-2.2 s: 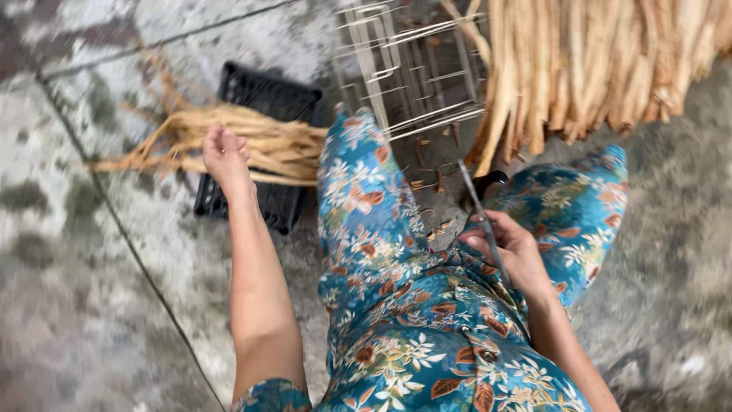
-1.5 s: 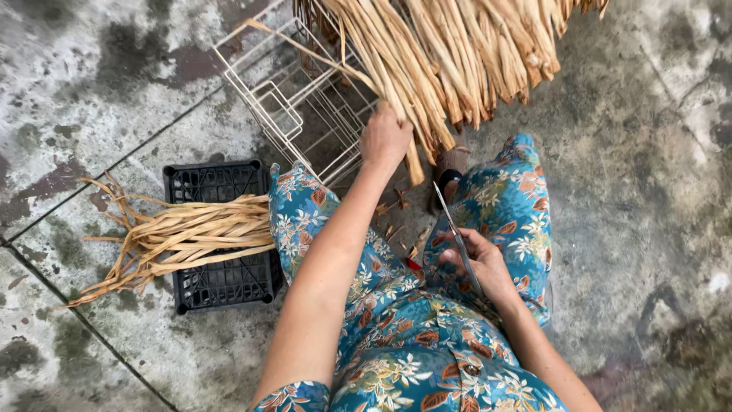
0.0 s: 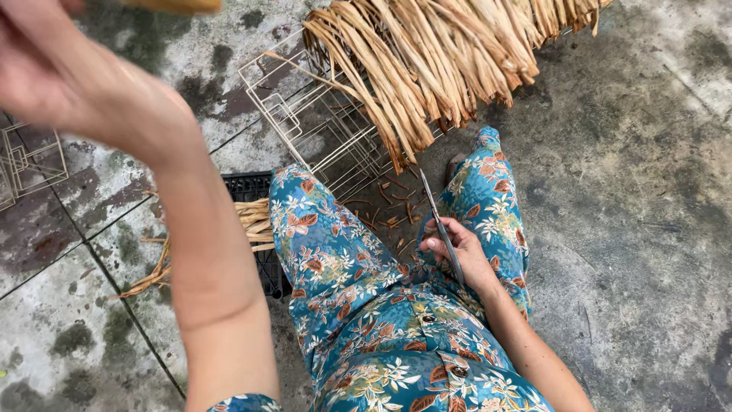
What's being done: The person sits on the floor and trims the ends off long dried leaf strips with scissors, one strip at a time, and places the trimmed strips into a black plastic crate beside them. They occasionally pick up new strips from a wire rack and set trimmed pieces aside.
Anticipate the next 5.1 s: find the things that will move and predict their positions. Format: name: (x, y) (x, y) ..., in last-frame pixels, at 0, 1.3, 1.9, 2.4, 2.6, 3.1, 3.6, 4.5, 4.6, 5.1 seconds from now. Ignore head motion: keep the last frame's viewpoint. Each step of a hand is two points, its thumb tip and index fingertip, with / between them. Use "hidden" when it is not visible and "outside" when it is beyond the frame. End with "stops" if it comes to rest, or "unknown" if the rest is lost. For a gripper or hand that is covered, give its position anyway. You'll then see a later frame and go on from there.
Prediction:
large dark metal scissors: (441, 229) (508, 240) (513, 249) (455, 280) (456, 284) (481, 262) (636, 286) (621, 270) (574, 280) (493, 281)
dried leaf strip: (183, 5) (355, 224) (360, 232) (350, 231) (346, 231) (357, 231) (474, 277) (350, 301) (353, 308) (373, 324)
left hand: (25, 2)/(40, 17) (435, 250)/(442, 228) (444, 254)/(446, 246) (428, 250)/(429, 242) (427, 250)/(423, 245) (442, 269)/(445, 258) (391, 220)/(414, 213) (350, 231)/(363, 213) (365, 242)/(379, 224) (401, 284)/(409, 264)
right hand: (429, 242)/(428, 227) (455, 257)/(485, 219) (463, 271)/(489, 224) (421, 312)/(449, 245) (422, 309)/(443, 253) (441, 284)/(459, 251) (598, 293)/(599, 275) (585, 265)/(622, 247) (539, 280)/(572, 240) (469, 304)/(478, 256)

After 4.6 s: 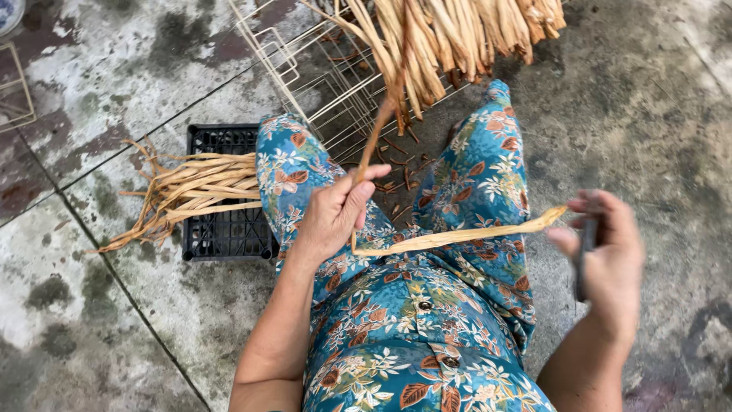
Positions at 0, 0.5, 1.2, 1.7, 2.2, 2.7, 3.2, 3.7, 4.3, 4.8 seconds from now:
large dark metal scissors: (588, 238) (505, 235) (510, 226) (486, 207) (490, 190) (482, 196) (460, 184) (454, 187) stops
dried leaf strip: (357, 251) (376, 271) (332, 205) (306, 178) outside (179, 181) (195, 186) stops
dried leaf strip: hidden hidden hidden hidden hidden hidden hidden hidden (320, 6) outside
left hand: (370, 186)/(386, 168) (407, 233)/(417, 213) (281, 169)/(296, 145) (304, 175)/(308, 154) outside (183, 165)/(188, 166) (372, 76)/(370, 77) (370, 53)/(367, 61) (315, 64)/(315, 66) (263, 3)/(262, 3)
right hand: (550, 237)/(589, 197) (478, 258)/(489, 210) (500, 234)/(508, 211) (466, 218)/(480, 190) (466, 208)/(481, 186) (460, 210)/(472, 187) (437, 199)/(443, 183) (433, 202)/(439, 185) stops

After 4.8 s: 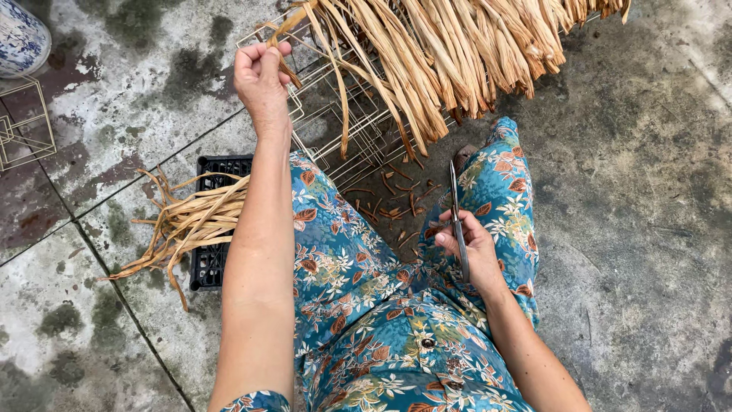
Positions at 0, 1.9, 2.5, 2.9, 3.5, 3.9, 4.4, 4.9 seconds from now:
large dark metal scissors: (457, 220) (454, 227) (444, 281) (460, 249) (499, 243) (554, 239) (621, 254) (496, 266)
dried leaf strip: (300, 16) (194, 204) (267, 220) (274, 220) (276, 218) (295, 221) (332, 210) (302, 301)
left hand: (271, 49)/(270, 49) outside (354, 186)/(348, 165) (398, 215)/(388, 203) (420, 232)/(414, 225) (418, 231)/(425, 233) (249, 184)/(259, 170) (318, 217)/(335, 197)
right hand: (437, 236)/(441, 218) (436, 243)/(437, 222) (419, 300)/(427, 242) (437, 284)/(441, 232) (466, 268)/(479, 233) (513, 251)/(535, 229) (574, 261)/(593, 250) (469, 281)/(488, 231)

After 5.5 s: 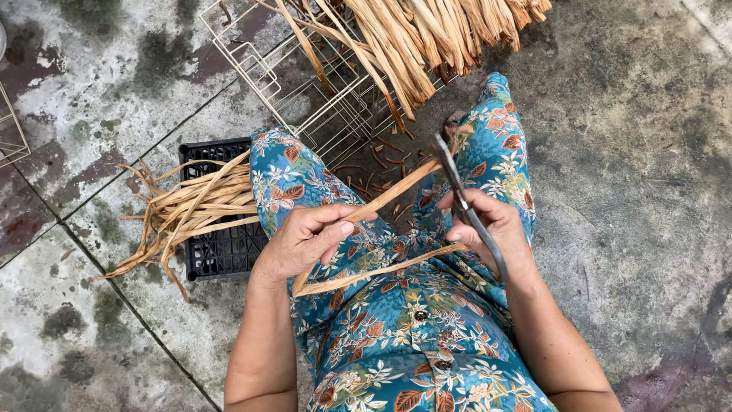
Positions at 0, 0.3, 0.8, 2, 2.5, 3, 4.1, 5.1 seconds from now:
large dark metal scissors: (464, 204) (451, 225) (436, 236) (437, 186) (434, 191) (435, 188) (427, 183) (525, 162)
dried leaf strip: (297, 293) (314, 289) (330, 206) hidden hidden hidden hidden hidden
dried leaf strip: (300, 34) (300, 34) (300, 34) (300, 34) (300, 34) (300, 34) outside (318, 201)
left hand: (349, 226)/(368, 215) (292, 190)/(309, 182) (309, 197)/(316, 179) (194, 184)/(188, 169) (487, 356)/(524, 301) (515, 222)/(553, 179) (141, 32)/outside (429, 195)/(425, 175)
right hand: (446, 236)/(445, 207) (437, 248)/(440, 219) (427, 256)/(428, 231) (425, 202)/(425, 185) (421, 202)/(422, 185) (425, 201)/(424, 184) (419, 195)/(419, 180) (471, 192)/(490, 148)

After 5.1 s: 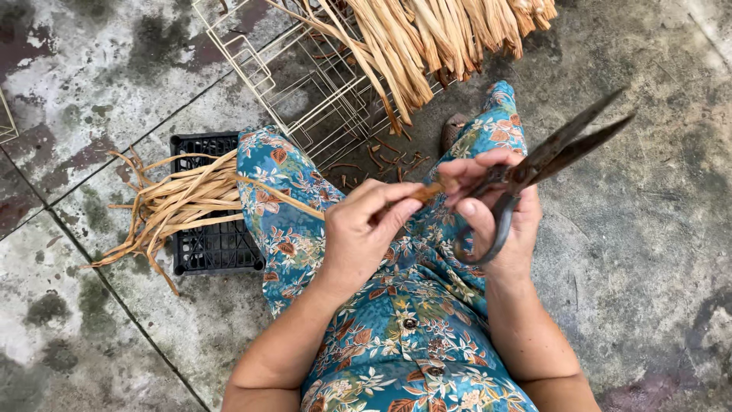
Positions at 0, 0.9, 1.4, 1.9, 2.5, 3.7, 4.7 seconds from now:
large dark metal scissors: (517, 177) (448, 219) (530, 203) (618, 215) (518, 252) (440, 219) (441, 190)
dried leaf strip: (300, 206) (304, 220) (362, 223) (410, 204) (400, 253) (330, 194) (164, 199)
left hand: (416, 205)/(413, 184) (416, 207)/(416, 196) (441, 247)/(444, 240) (278, 171)/(286, 155) (369, 204)/(384, 191) (310, 201)/(319, 181) (162, 199)/(178, 200)
right hand: (459, 206)/(482, 160) (419, 248)/(431, 212) (477, 213)/(498, 187) (571, 218)/(592, 205) (488, 265)/(507, 209) (436, 244)/(443, 213) (429, 210)/(434, 190)

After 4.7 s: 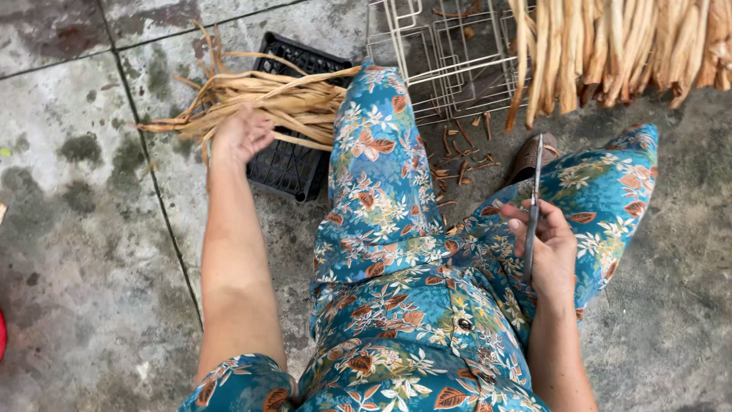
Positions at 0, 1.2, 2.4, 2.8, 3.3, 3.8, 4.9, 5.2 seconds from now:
large dark metal scissors: (534, 208) (507, 200) (650, 220) (661, 250) (543, 262) (555, 248) (558, 267) (583, 272)
dried leaf strip: hidden outside (437, 122) (480, 135) (512, 121) (501, 126) (471, 122) (483, 131)
left hand: (249, 95)/(261, 102) (520, 38)/(510, 46) (436, 203)/(444, 204) (514, 255)/(525, 223) (540, 228)/(544, 212) (551, 247)/(557, 223) (554, 237)/(573, 219) (548, 234)/(557, 215)
right hand: (513, 222)/(526, 205) (492, 208)/(498, 191) (583, 215)/(618, 193) (581, 244)/(630, 220) (500, 273)/(550, 217) (515, 277)/(533, 233) (510, 280)/(544, 243) (529, 282)/(553, 251)

